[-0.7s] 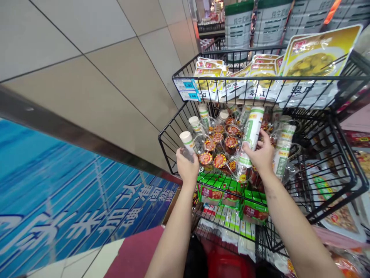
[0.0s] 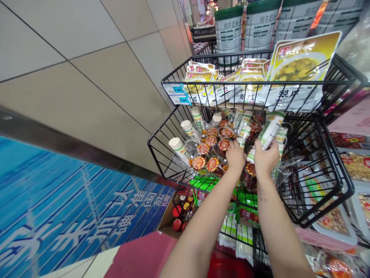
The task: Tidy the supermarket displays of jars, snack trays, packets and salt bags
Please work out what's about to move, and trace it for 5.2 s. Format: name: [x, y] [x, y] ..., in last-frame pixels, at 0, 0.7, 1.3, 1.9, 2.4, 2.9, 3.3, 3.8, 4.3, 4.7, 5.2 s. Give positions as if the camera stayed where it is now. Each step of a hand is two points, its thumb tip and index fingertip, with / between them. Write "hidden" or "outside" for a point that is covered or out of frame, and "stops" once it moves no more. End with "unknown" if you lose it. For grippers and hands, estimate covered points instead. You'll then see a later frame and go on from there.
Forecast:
noodle roll and sauce jar bundle: [267, 137] [255, 137] [254, 145] [254, 145] [254, 145] [253, 136] [278, 136] [274, 136] [258, 135] stops
noodle roll and sauce jar bundle: [239, 151] [239, 198] [237, 197] [226, 196] [243, 183] [237, 198] stops
noodle roll and sauce jar bundle: [245, 132] [245, 132] [245, 132] [245, 132] [245, 132] [245, 132] [245, 132] [247, 146] [240, 151] [237, 158] [237, 162]
left hand: [243, 153]/[237, 145] [240, 205]/[238, 189] [208, 217]/[207, 205] [197, 174]/[202, 185] [213, 163]/[211, 177] [232, 155]/[239, 149] [235, 146]/[231, 135] [233, 163]/[236, 162] [216, 164]/[225, 168] [212, 145]/[214, 146] [220, 143]/[231, 134]
right hand: [258, 142]/[267, 141] [252, 151]/[259, 135] [249, 194]/[238, 176] [235, 203]/[224, 178] [246, 189]/[235, 179] [251, 151]/[258, 141] [265, 145]/[282, 139] [264, 146]/[280, 138] [230, 150]/[239, 143] [228, 172]/[234, 151] [236, 171]/[233, 161]

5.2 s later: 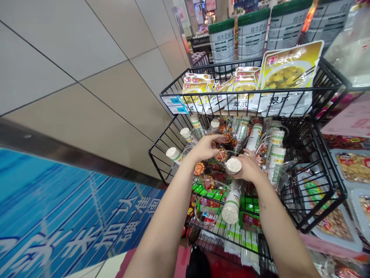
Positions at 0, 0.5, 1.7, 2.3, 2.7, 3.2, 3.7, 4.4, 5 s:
noodle roll and sauce jar bundle: [254, 139] [254, 139] [257, 140] [266, 135] [262, 137] stops
noodle roll and sauce jar bundle: [234, 167] [239, 168] [239, 186] stops
noodle roll and sauce jar bundle: [242, 131] [242, 131] [243, 136] [249, 136] [241, 151] [236, 161] [239, 164] stops
noodle roll and sauce jar bundle: hidden hidden hidden [239, 125] [239, 125] [239, 125] [243, 130] [243, 140] [241, 143]
left hand: [217, 149]/[227, 139] [219, 155]/[222, 154] [236, 133]/[233, 126] [238, 145]/[230, 151] [228, 154]/[224, 158] [228, 155]/[229, 158] [242, 123]/[234, 129] [232, 132]/[230, 138] [225, 144]/[230, 138]
right hand: [234, 175]/[231, 165] [239, 175]/[235, 166] [251, 152]/[264, 139] [266, 153]/[265, 140] [236, 153]/[241, 138] [234, 153]/[232, 157] [255, 146]/[256, 140] [244, 152]/[247, 143] [249, 154]/[248, 145]

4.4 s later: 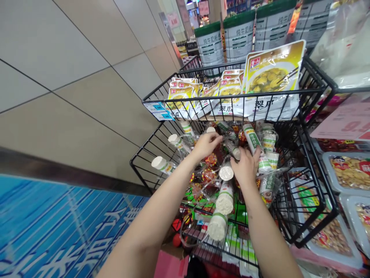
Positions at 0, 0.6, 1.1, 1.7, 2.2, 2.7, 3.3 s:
noodle roll and sauce jar bundle: [253, 141] [253, 141] [253, 141] [253, 141] [253, 141] [247, 135] [214, 139]
noodle roll and sauce jar bundle: [231, 146] [231, 148] [230, 147] [229, 150] [231, 153] [234, 161] [234, 161]
left hand: [221, 138]/[220, 143] [216, 149]/[221, 143] [214, 141]/[216, 141] [215, 147]/[215, 146] [210, 154]/[216, 151] [246, 135]/[242, 136] [220, 134]/[218, 136]
right hand: [234, 158]/[238, 148] [240, 160]/[239, 150] [227, 151]/[236, 138] [224, 154]/[226, 144] [236, 156]/[234, 146] [249, 148]/[251, 142] [238, 122]/[238, 123]

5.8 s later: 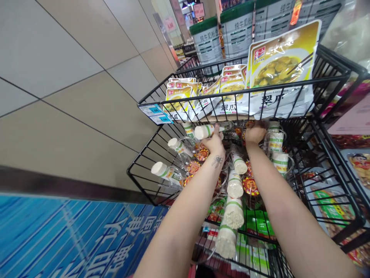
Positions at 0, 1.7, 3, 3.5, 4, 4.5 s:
noodle roll and sauce jar bundle: hidden [214, 145] [212, 145] [203, 148] [203, 148] [207, 145]
noodle roll and sauce jar bundle: [225, 126] [225, 126] [220, 130] [214, 136] [219, 135] [219, 135]
right hand: [254, 124]/[254, 122] [240, 124]/[248, 125] [240, 127]/[241, 128] [245, 151]/[245, 152] [249, 127]/[248, 129] [229, 160]/[232, 158]

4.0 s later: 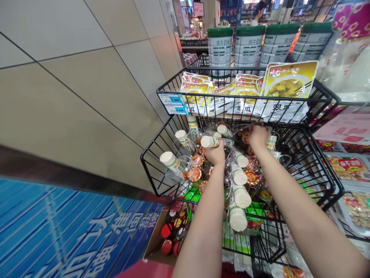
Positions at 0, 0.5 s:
right hand: [253, 128]/[251, 130] [234, 155]/[234, 153]

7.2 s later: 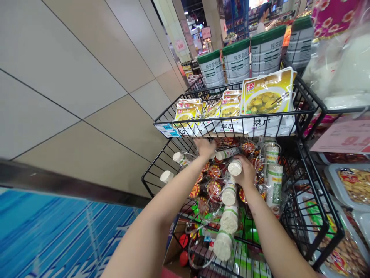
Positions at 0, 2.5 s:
left hand: [215, 141]/[212, 140] [222, 156]/[230, 142]

